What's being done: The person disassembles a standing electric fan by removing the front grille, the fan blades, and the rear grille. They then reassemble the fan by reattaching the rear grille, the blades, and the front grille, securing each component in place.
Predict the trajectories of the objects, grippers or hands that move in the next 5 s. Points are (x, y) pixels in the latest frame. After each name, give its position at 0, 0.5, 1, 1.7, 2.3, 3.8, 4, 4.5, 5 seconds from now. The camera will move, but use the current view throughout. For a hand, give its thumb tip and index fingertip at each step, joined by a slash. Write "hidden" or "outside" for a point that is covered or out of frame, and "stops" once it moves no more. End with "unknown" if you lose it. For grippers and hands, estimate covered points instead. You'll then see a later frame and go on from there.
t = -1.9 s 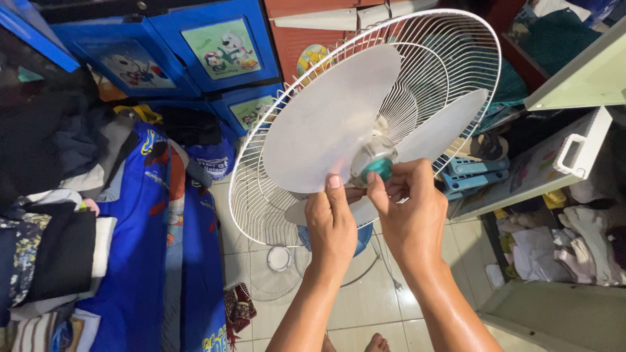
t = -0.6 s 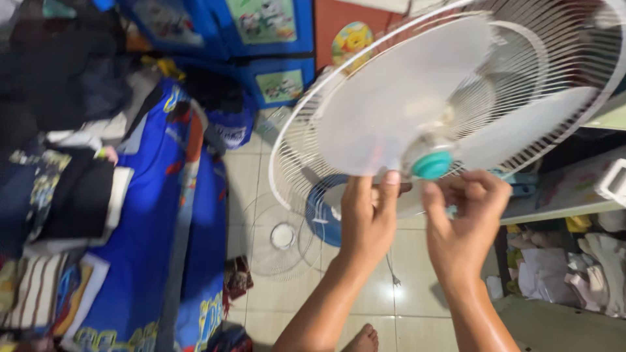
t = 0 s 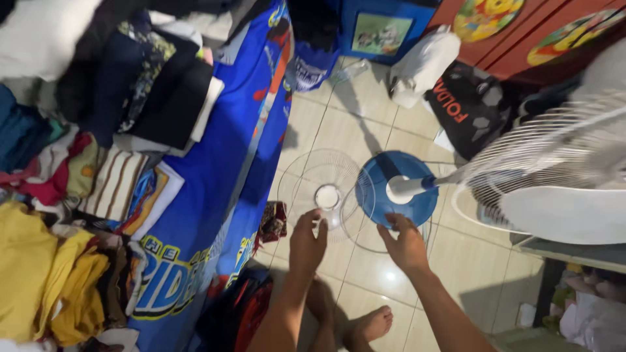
standing fan with blue base: (548, 181) (548, 181) (548, 181) (548, 181) (558, 187) (500, 92) (509, 86) (561, 94) (583, 92)
pale plastic grille rim ring: (383, 215) (383, 215) (387, 221) (392, 212) (402, 228) (474, 260) (500, 238) (495, 247) (496, 224)
white wire front grille: (328, 197) (328, 197) (322, 194) (330, 177) stops
left hand: (324, 220)/(319, 210) (323, 245)/(315, 229) (333, 251)/(329, 237) (342, 258)/(336, 238) (540, 179)/(545, 151) (468, 141)/(454, 135) (452, 152)/(438, 147) (502, 157)/(488, 149) (486, 160)/(474, 152)
right hand: (379, 226)/(388, 215) (359, 229)/(363, 215) (355, 252)/(359, 242) (387, 239)/(392, 243) (394, 256)/(397, 256) (499, 274)/(499, 275) (536, 263)/(534, 265) (543, 264)/(539, 268) (536, 256)/(529, 260)

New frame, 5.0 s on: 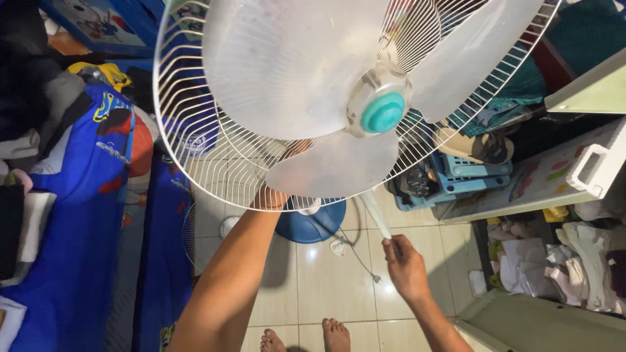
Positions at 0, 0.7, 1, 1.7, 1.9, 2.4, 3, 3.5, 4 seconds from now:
standing fan with blue base: (337, 98) (363, 96) (328, 97) (355, 121) stops
pale plastic grille rim ring: (377, 220) (385, 217) (378, 225) (385, 261) (370, 297) outside (459, 230) (390, 116) (338, 119)
left hand: (324, 171)/(316, 167) (330, 162)/(320, 157) (310, 162)/(302, 158) (321, 283)/(304, 244) (330, 294)/(308, 257) outside/(198, 341) (153, 177)/(130, 131) (152, 50)/(137, 14) (165, 80)/(150, 50)
right hand: (387, 241)/(389, 247) (398, 248)/(401, 253) (395, 256)/(398, 260) (373, 285)/(377, 275) (385, 319)/(383, 296) outside/(610, 298) outside outside (515, 26)/outside

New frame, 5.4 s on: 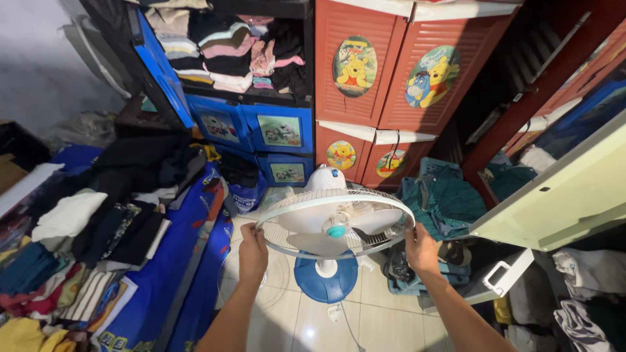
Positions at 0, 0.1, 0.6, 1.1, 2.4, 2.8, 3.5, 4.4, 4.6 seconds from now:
standing fan with blue base: (333, 223) (334, 224) (330, 221) (338, 223) stops
pale plastic grille rim ring: (335, 225) (334, 226) (333, 223) (345, 228) (347, 229) stops
left hand: (261, 230)/(254, 226) (260, 233)/(253, 229) (267, 242)/(262, 238) (285, 249)/(281, 248) (287, 249)/(282, 256) (286, 247)/(283, 249) stops
right hand: (409, 228)/(409, 222) (408, 230)/(408, 223) (399, 226)/(402, 226) (398, 231)/(398, 230) (384, 237)/(386, 231) (366, 243)/(367, 237) (354, 245)/(353, 238) stops

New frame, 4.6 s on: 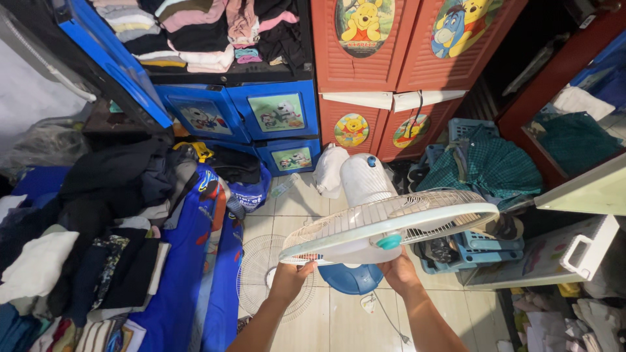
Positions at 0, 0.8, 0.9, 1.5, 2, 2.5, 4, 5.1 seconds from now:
standing fan with blue base: (378, 225) (382, 224) (382, 223) (383, 222) (383, 222) (382, 245) stops
left hand: (315, 264)/(313, 260) (325, 265)/(325, 262) (325, 264)/(325, 261) (329, 266)/(329, 263) (328, 264)/(327, 257) (324, 278)/(314, 267) outside/(215, 348) (287, 336)/(285, 330)
right hand: (390, 244)/(386, 234) (397, 251)/(388, 241) (395, 250)/(386, 241) (383, 247)/(384, 238) (387, 247)/(377, 240) (399, 274)/(407, 261) outside/(288, 321) (307, 329)/(296, 305)

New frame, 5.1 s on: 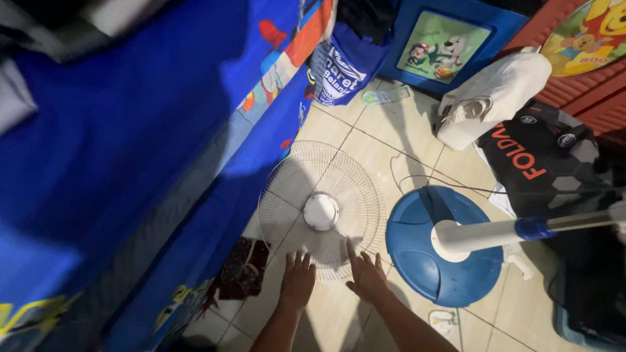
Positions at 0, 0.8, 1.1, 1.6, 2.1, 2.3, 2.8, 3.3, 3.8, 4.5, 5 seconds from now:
white wire front grille: (321, 211) (368, 301) outside hidden hidden hidden outside outside hidden hidden hidden
left hand: (310, 274)/(310, 263) outside unknown
right hand: (346, 284)/(349, 241) outside outside unknown

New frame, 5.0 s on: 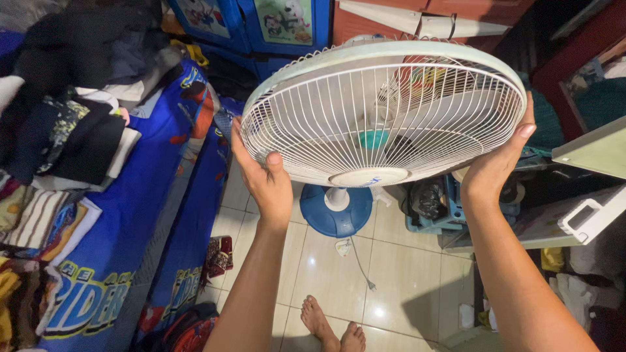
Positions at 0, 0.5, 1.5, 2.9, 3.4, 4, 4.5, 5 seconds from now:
standing fan with blue base: (372, 132) (374, 130) (380, 128) (372, 126) (374, 127) (355, 131) stops
pale plastic grille rim ring: (383, 112) (385, 113) (392, 114) (388, 110) (386, 111) (367, 117) stops
left hand: (277, 154)/(233, 123) (277, 148)/(235, 115) (270, 133)/(265, 102) (278, 139)/(266, 105) (279, 140)/(266, 106) (289, 138)/(267, 108) (291, 136)/(266, 108) (265, 140)/(276, 122)
right hand: (535, 130)/(527, 92) (533, 133)/(501, 115) (535, 130)/(520, 107) (443, 90)/(462, 62) (438, 92)/(439, 61) (347, 100)/(355, 72) (353, 103)/(357, 73) (355, 105)/(367, 71)

